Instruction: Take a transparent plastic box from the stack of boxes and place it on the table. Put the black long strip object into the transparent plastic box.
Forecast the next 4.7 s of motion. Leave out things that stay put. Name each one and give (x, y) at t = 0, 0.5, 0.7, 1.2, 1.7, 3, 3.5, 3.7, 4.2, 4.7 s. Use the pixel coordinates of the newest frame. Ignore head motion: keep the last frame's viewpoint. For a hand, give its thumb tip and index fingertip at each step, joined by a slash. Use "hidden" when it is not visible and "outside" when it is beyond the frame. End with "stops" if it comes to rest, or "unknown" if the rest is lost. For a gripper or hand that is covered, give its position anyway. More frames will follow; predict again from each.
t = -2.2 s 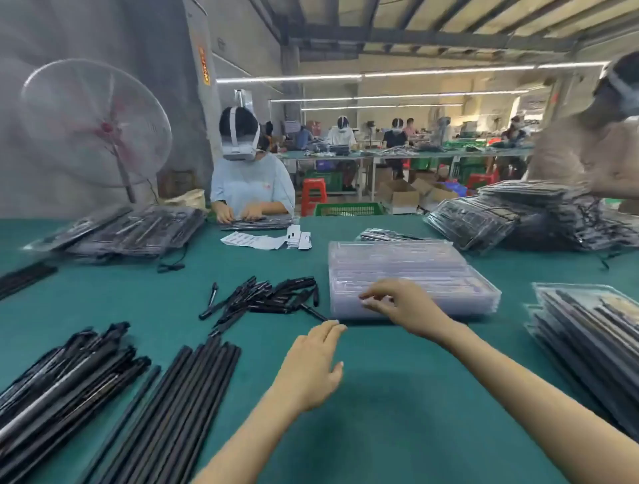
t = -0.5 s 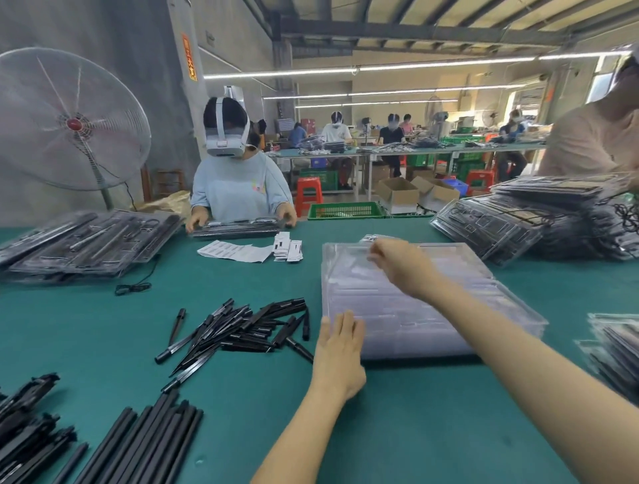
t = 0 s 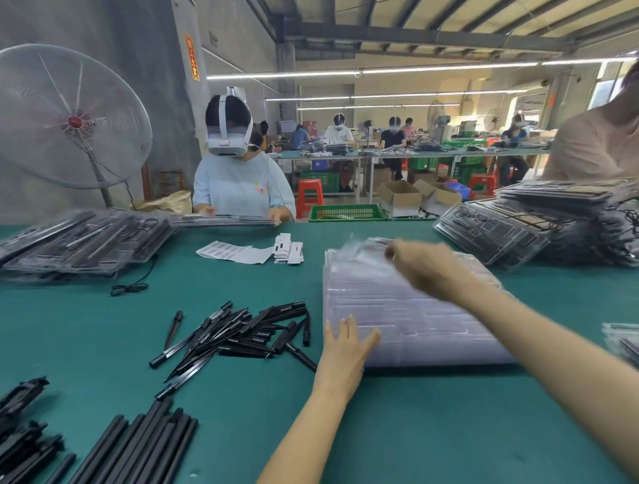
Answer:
transparent plastic clamshell box: (419, 277) (443, 209) (430, 416) outside outside outside stops
left hand: (350, 353)/(372, 321) (339, 368)/(346, 320) (220, 460)/(239, 453) outside outside outside outside outside outside (222, 389)/(208, 342)
right hand: (396, 244)/(389, 245) (414, 242)/(412, 248) outside outside outside outside outside outside outside (328, 451)/(306, 415)

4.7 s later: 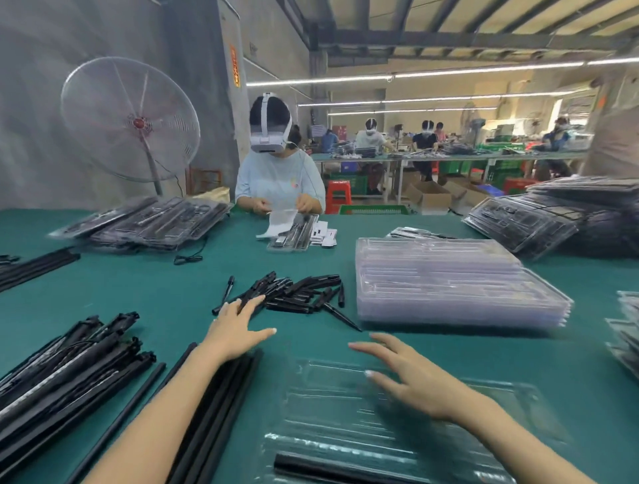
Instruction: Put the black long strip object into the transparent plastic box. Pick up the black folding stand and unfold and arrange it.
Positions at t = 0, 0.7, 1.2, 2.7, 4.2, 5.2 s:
pile of short black spikes: (290, 295) (287, 293) (292, 298) (288, 331) stops
bundle of black folding stands: (65, 379) (65, 379) (65, 379) hidden hidden (23, 412)
left hand: (274, 327)/(262, 292) (288, 308)/(280, 277) (290, 314)/(288, 293) outside outside (99, 395)/(85, 390)
right hand: (364, 369)/(345, 342) (292, 310)/(298, 286) (291, 311)/(295, 291) outside outside outside

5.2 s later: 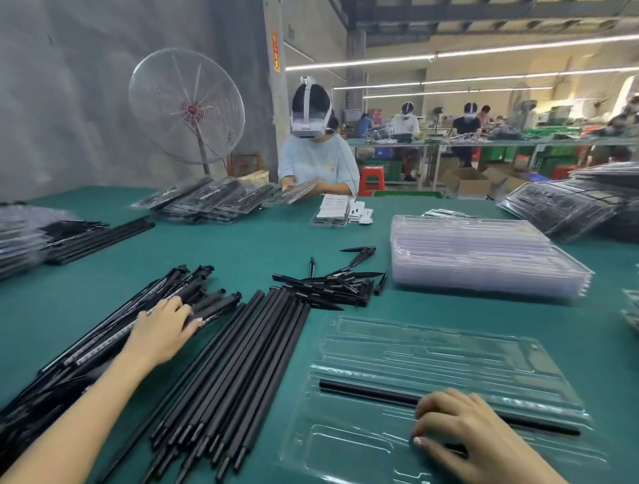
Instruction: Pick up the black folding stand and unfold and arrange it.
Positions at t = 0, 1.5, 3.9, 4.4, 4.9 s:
black folding stand with cable: hidden hidden outside outside (54, 452)
bundle of black folding stands: (125, 339) (115, 351) (101, 347) (103, 347) (97, 344)
left hand: (200, 314)/(188, 312) (144, 331)/(142, 321) (104, 389)/(105, 351) (108, 389)/(112, 347) (77, 362)/(63, 357)
right hand: (412, 455)/(418, 453) (150, 382)/(142, 362) outside outside (135, 395)/(105, 378)

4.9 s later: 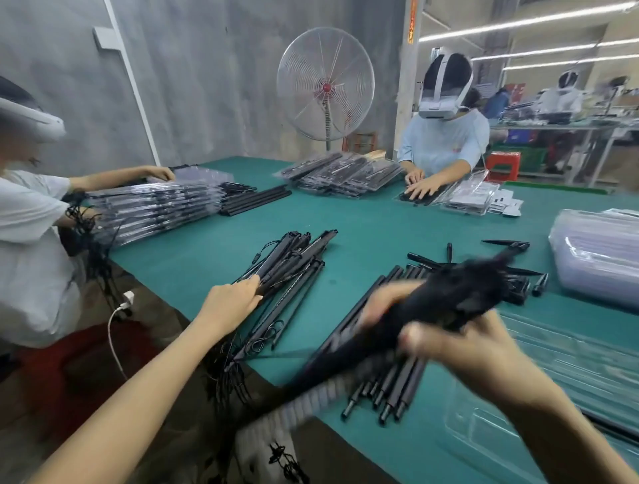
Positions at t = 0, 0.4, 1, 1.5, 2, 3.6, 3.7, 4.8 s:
black folding stand with cable: (374, 344) (343, 290) (342, 293) (244, 259) (267, 250) hidden hidden hidden
black folding stand with cable: hidden (351, 300) (353, 300) (308, 307) (316, 308) stops
bundle of black folding stands: (272, 281) (272, 285) (273, 286) (282, 270) stops
left hand: (262, 291)/(251, 285) (253, 305)/(249, 302) (255, 295)/(246, 306) (240, 296)/(241, 276) (256, 285)/(262, 267) unknown
right hand: (442, 318)/(409, 298) (388, 261)/(369, 253) (429, 255)/(406, 265) (333, 248)/(353, 271) (237, 290)/(253, 267) unknown

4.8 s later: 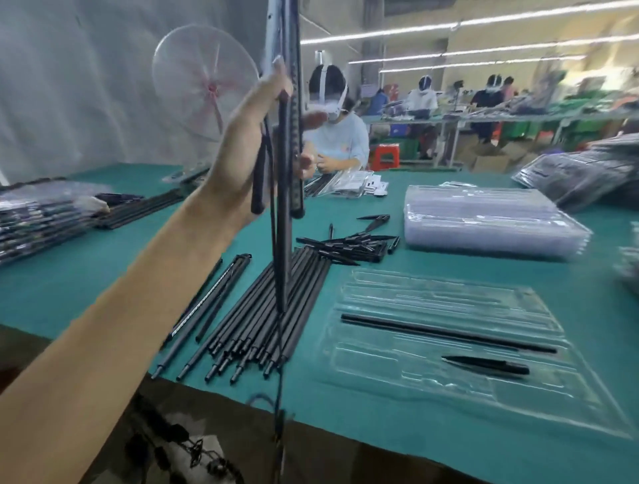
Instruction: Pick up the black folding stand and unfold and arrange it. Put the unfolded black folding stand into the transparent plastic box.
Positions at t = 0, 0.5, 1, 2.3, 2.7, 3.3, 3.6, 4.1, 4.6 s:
black folding stand with cable: hidden (448, 227) hidden (537, 283) (518, 302) (497, 324) (489, 332) (462, 350) (445, 343)

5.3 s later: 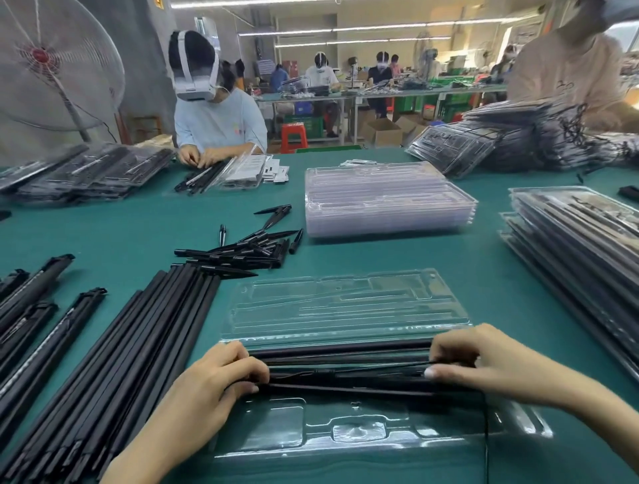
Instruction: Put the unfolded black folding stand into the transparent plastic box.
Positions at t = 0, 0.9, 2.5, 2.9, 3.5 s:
black folding stand with cable: (354, 379) (360, 354) hidden (342, 372) (344, 371)
left hand: (254, 387)/(266, 385) (248, 378)/(259, 367) unknown
right hand: (423, 379)/(445, 377) (475, 352)/(488, 346) unknown

